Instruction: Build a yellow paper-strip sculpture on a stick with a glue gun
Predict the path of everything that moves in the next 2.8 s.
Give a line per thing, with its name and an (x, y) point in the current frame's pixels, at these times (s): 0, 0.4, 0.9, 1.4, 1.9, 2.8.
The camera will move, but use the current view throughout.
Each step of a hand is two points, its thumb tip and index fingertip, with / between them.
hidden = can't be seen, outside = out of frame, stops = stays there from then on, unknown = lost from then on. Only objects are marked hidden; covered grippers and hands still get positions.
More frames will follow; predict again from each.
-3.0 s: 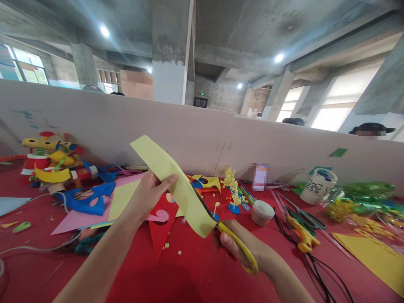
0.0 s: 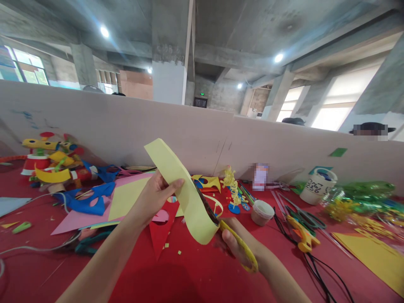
wide pale yellow paper strip: (180, 185) (180, 185) (180, 181) (186, 190) (187, 191) (184, 192)
left hand: (183, 180)/(182, 172) (183, 179)/(181, 169) (176, 174)/(175, 166) (182, 178)/(180, 169) (183, 179)/(181, 170) (178, 173)/(176, 163)

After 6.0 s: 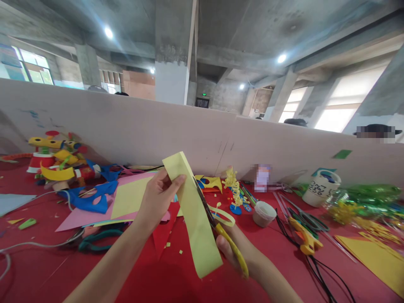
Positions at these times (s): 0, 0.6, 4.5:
wide pale yellow paper strip: (193, 212) (196, 214) (201, 233)
thin yellow paper strip: (225, 216) (227, 222) (234, 230)
left hand: (185, 176)/(185, 171) (188, 178)/(189, 171) (191, 183)/(191, 185)
right hand: (218, 241)/(195, 217) (216, 240)/(201, 234) (213, 237)/(196, 230)

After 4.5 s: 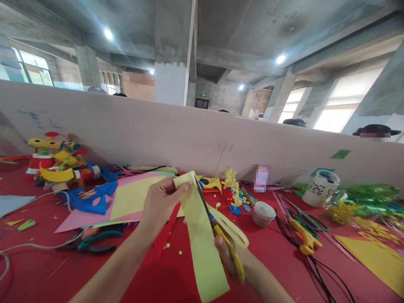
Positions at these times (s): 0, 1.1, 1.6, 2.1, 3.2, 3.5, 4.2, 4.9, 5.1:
wide pale yellow paper strip: (201, 234) (202, 230) (201, 231) (178, 223) (108, 261) stops
yellow-handled scissors: (218, 231) (220, 230) (218, 229) (230, 229) (248, 229) (287, 241) (272, 248) stops
thin yellow paper strip: (234, 231) (241, 229) (239, 245) (217, 235) (217, 235) (217, 235) (210, 231) (240, 253) (246, 269)
left hand: (191, 183)/(190, 185) (200, 191)/(194, 195) (199, 191)/(195, 194) (179, 181)/(176, 189) (190, 241)/(194, 227) (181, 231)/(184, 237) (205, 236)/(208, 241) (219, 211)/(220, 210) (214, 210)/(214, 209)
right hand: (213, 237)/(196, 230) (216, 236)/(197, 228) (216, 232)/(203, 236) unknown

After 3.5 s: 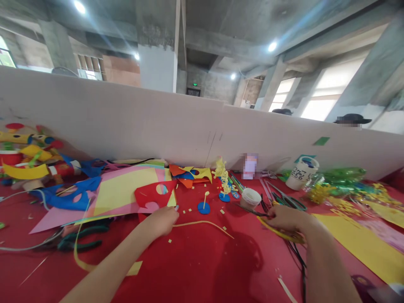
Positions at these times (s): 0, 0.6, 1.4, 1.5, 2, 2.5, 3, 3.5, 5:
yellow-handled scissors: (268, 223) (253, 233) stops
thin yellow paper strip: (205, 222) (198, 220) (225, 238) (231, 252) stops
stick on a round blue base: (205, 204) (205, 204) (207, 203) (202, 202) (196, 209) (192, 213) (189, 215) stops
yellow glue gun: (285, 217) (285, 217) (285, 217) (285, 217) (286, 214) (303, 192) (243, 195) (212, 217) (211, 218)
left hand: (170, 222)/(173, 228) (192, 225)/(195, 229) (207, 201)/(208, 199) (202, 199)/(203, 199) (196, 206)/(198, 205) (192, 207)/(194, 204) (190, 209)/(192, 206) (190, 210)/(192, 209) (191, 212)/(194, 213)
right hand: (260, 222)/(270, 228) (201, 227)/(195, 221) (205, 224)/(210, 232) (238, 210)/(243, 220) (280, 216)/(287, 226) (296, 196)/(298, 198) (237, 202)/(236, 200) (209, 224)/(208, 217) (209, 224)/(209, 219)

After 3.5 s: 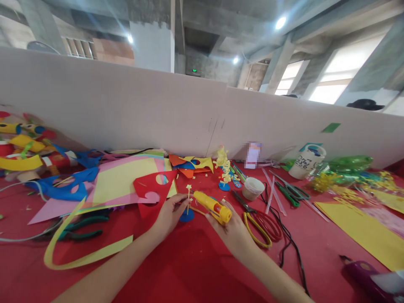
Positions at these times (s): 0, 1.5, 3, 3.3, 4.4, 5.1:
thin yellow paper strip: (201, 212) (201, 212) (201, 212) (201, 212) (204, 200) (203, 202)
yellow glue gun: (213, 207) (212, 208) (231, 192) (234, 199) (239, 206) (239, 206)
left hand: (190, 200)/(193, 199) (192, 202)/(194, 203) (188, 199)/(190, 196) (185, 196)/(184, 193) (194, 205)/(194, 203) (195, 206)/(195, 205)
right hand: (210, 214)/(209, 207) (210, 214)/(210, 209) (226, 200)/(223, 198) (233, 199)/(241, 212) (202, 197)/(199, 197) (200, 198)/(196, 196)

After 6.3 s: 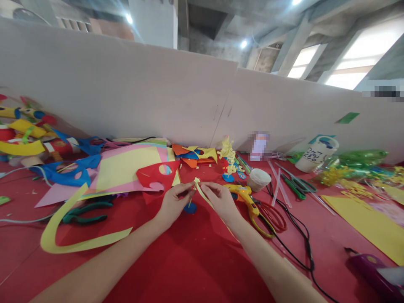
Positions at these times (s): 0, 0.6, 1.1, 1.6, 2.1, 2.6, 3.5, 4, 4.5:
thin yellow paper strip: (213, 207) (213, 221) (209, 216) (205, 224) (204, 225) (205, 224) (212, 231) (204, 235) (191, 201)
stick on a round blue base: (191, 199) (192, 199) (191, 198) (192, 199) (194, 199) (194, 195) (187, 187) (190, 198) (206, 205)
left hand: (194, 193)/(196, 186) (195, 192)/(196, 185) (192, 191)/(196, 185) (195, 193)/(200, 190) (196, 195)/(200, 190) (196, 195)/(201, 189) (189, 189)/(190, 189) (198, 197)/(200, 196) (207, 205)/(208, 205)
right hand: (202, 187)/(196, 186) (201, 188)/(198, 186) (203, 186)/(200, 184) (201, 188)/(202, 186) (201, 188)/(201, 186) (202, 188)/(204, 187) (210, 199)/(204, 190) (201, 198)/(200, 200) (216, 189)/(210, 186)

